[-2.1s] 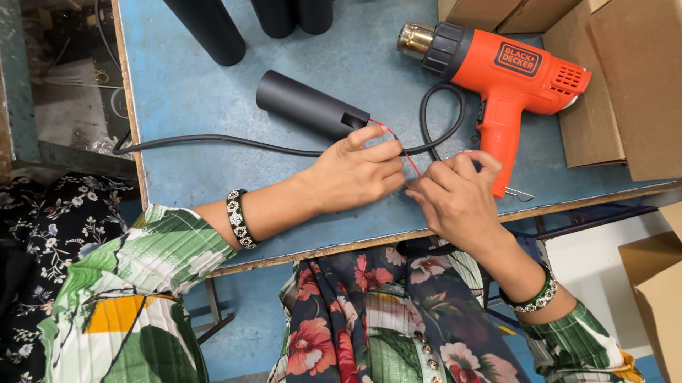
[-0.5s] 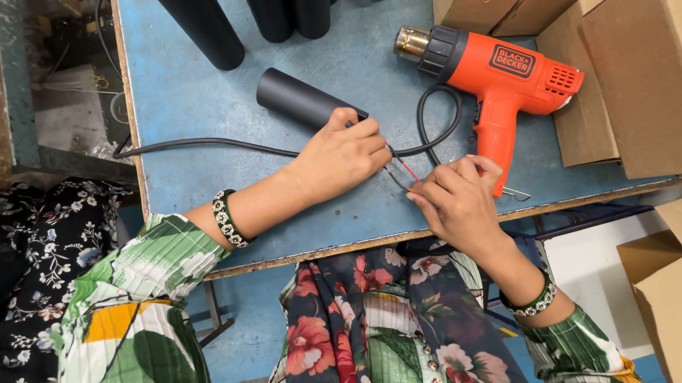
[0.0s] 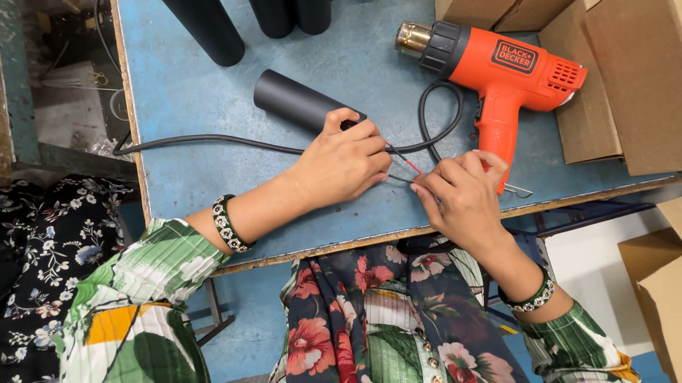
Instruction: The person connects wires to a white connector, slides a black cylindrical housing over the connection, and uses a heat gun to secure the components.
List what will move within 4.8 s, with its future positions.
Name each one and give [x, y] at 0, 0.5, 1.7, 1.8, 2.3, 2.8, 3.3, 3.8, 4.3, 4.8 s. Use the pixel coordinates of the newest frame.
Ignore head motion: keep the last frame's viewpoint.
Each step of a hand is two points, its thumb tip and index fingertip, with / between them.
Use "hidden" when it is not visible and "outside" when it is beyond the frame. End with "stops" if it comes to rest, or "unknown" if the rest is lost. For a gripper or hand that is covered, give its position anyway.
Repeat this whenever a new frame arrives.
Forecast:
thin red and black wires: [403, 162] [411, 168] [411, 168] [410, 164] [407, 157] [413, 172] stops
left hand: [383, 180]/[377, 169] [398, 190]/[396, 179] [401, 174]/[396, 170] [399, 171]/[395, 170] [399, 174]/[392, 170] [403, 167]/[398, 166] [394, 171]/[389, 170] [397, 175]/[400, 156] [408, 178]/[399, 175] [401, 173]/[398, 172]

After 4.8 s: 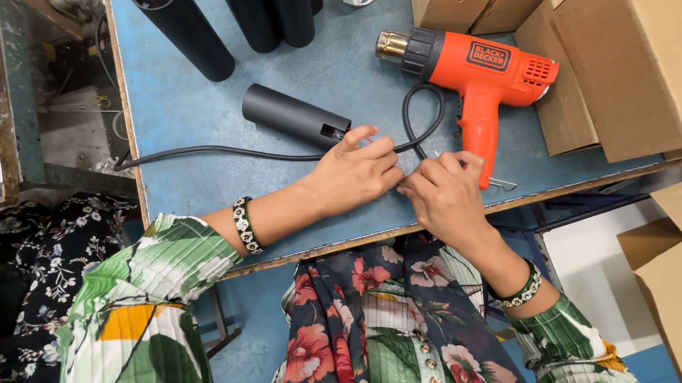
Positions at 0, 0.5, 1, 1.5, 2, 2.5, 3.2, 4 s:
black cylindrical housing with slot: [296, 117] [296, 117] [296, 117] [296, 117] [296, 117] [296, 117] [298, 121] [278, 148]
thin red and black wires: [400, 173] [400, 175] [399, 177] [399, 173] [396, 174] [389, 164] [385, 173] [372, 173]
left hand: [388, 177]/[385, 176] [388, 177]/[385, 176] [386, 175]/[383, 175] [384, 173]/[381, 171] [383, 169]/[383, 164] [361, 163]/[368, 154] [378, 187]/[371, 180] [342, 183]/[349, 152]

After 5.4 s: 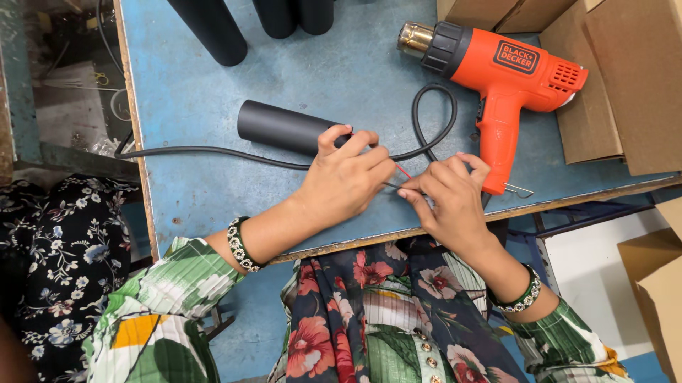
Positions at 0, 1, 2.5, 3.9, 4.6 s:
thin red and black wires: [400, 172] [406, 184] [399, 178] hidden [405, 185]
left hand: [384, 183]/[384, 174] [396, 191]/[387, 190] [376, 176]/[393, 166] [402, 198]/[396, 187] [397, 200]/[390, 189]

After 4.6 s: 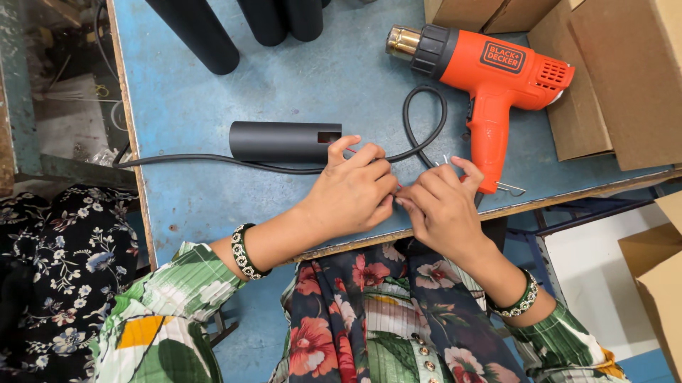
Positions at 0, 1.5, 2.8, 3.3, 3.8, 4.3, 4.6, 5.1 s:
thin red and black wires: [399, 185] [389, 172] [394, 176] [397, 171] [395, 175] [395, 180] [395, 182] [395, 187]
left hand: [391, 200]/[383, 189] [374, 182]/[378, 178] [386, 195]/[377, 194] [387, 186]/[382, 183] [379, 193]/[377, 191] [388, 185]/[383, 183] [387, 185]/[381, 186] [381, 184]/[378, 185]
right hand: [401, 200]/[404, 197] [396, 189]/[395, 184] [402, 194]/[408, 194] stops

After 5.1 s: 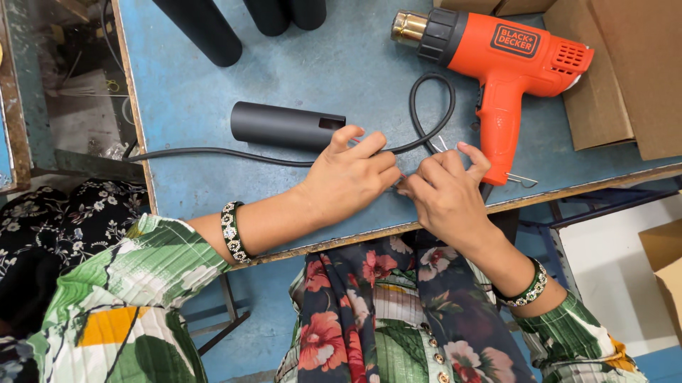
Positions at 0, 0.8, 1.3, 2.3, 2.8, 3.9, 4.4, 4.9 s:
thin red and black wires: [401, 181] [380, 168] [374, 166] [373, 157] [376, 163] [385, 171] [399, 178] [402, 189]
left hand: [385, 179]/[382, 179] [366, 177]/[366, 171] [367, 177]/[362, 175] [372, 184]/[365, 180] [371, 183]/[365, 178] [367, 187]/[366, 176] [391, 195]/[389, 179] [397, 194]/[389, 186]
right hand: [405, 187]/[411, 189] [409, 187]/[404, 183] [389, 180]/[391, 177] [384, 180]/[390, 182] [386, 186]/[392, 184] [508, 149]/[533, 130] [412, 202]/[417, 182] [409, 193]/[407, 188]

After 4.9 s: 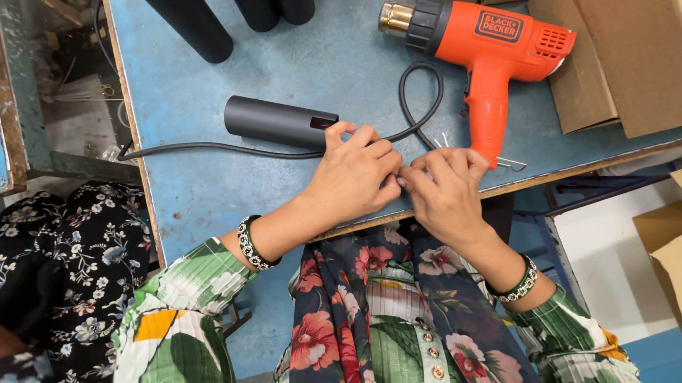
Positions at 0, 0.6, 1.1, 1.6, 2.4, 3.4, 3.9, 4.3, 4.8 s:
right hand: [406, 179]/[404, 174] [404, 184]/[403, 176] [407, 187]/[412, 186] [403, 184]/[411, 184] [401, 187]/[409, 188] [407, 184]/[409, 183] [408, 188]/[413, 186] stops

